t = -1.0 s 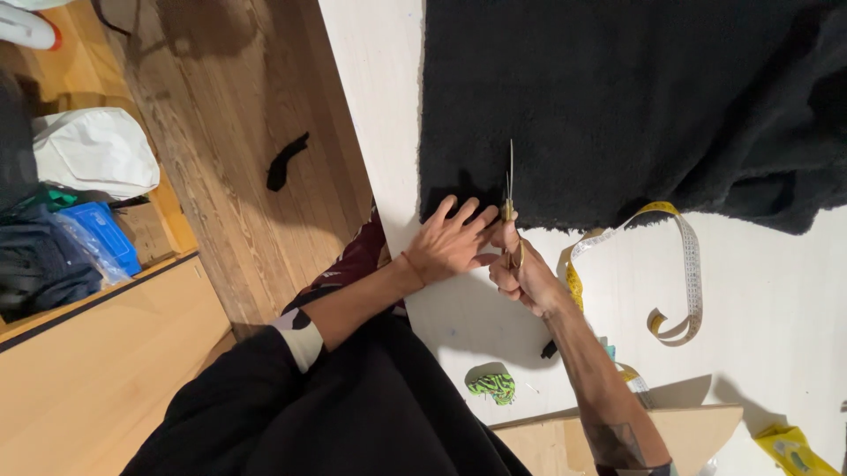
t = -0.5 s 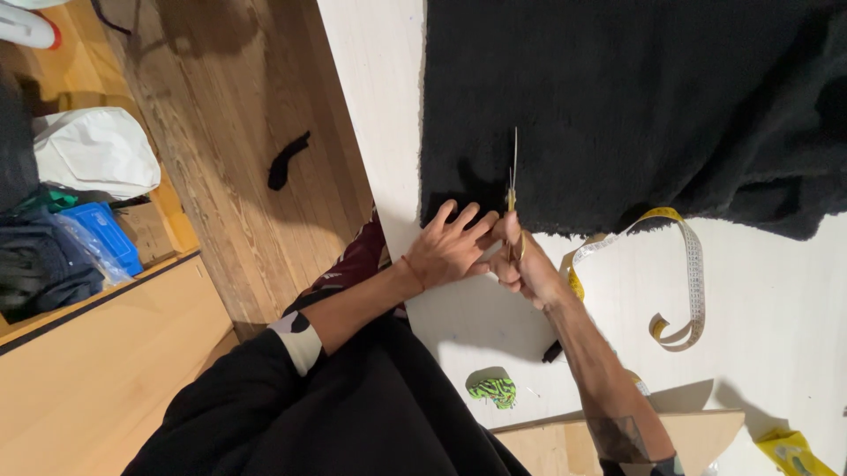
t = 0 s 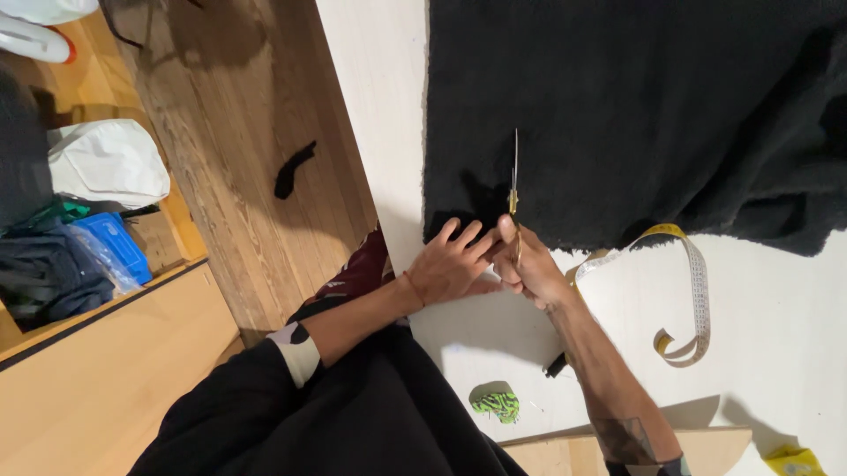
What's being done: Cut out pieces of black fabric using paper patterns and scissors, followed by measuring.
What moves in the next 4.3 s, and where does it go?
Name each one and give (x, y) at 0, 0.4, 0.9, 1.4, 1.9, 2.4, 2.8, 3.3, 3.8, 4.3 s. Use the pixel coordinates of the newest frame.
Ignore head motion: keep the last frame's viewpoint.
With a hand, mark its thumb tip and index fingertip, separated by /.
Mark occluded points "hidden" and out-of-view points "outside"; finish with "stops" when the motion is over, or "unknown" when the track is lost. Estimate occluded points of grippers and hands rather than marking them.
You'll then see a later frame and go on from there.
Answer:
gold-handled tailor scissors: (513, 206) (518, 196) (527, 177) (528, 146) (522, 132) (525, 130) (526, 103) (526, 89) (525, 80) (527, 81)
left hand: (505, 289)/(493, 248) (504, 290)/(495, 250) (508, 288)/(503, 250) (505, 286)/(509, 239) (504, 286)/(515, 234) (508, 231)/(513, 203) (510, 231)/(522, 187) (511, 228)/(526, 183) (502, 205)/(505, 180) (458, 87)/outside
right hand: (513, 219)/(501, 250) (512, 210)/(504, 238) (528, 192)/(518, 220) (531, 162)/(516, 194) (514, 149)/(511, 177) (533, 139)/(521, 180) (529, 120)/(517, 159) (518, 107)/(512, 142) (516, 102)/(515, 134) (530, 97)/(508, 135)

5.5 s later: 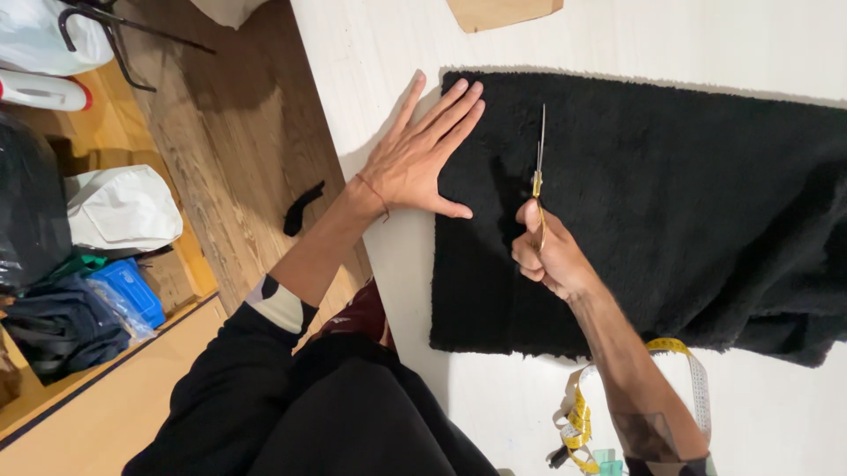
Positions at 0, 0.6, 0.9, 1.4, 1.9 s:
gold-handled tailor scissors: (537, 184) (543, 155) (538, 154) (539, 136) (563, 97)
left hand: (470, 222)/(480, 100) (469, 225)/(478, 100) (469, 224)/(474, 98) (469, 223)/(471, 99) (469, 212)/(465, 90)
right hand: (536, 202)/(524, 229) (548, 169)/(529, 203) (530, 168)/(520, 195) (534, 150)/(522, 178) (560, 125)/(550, 152)

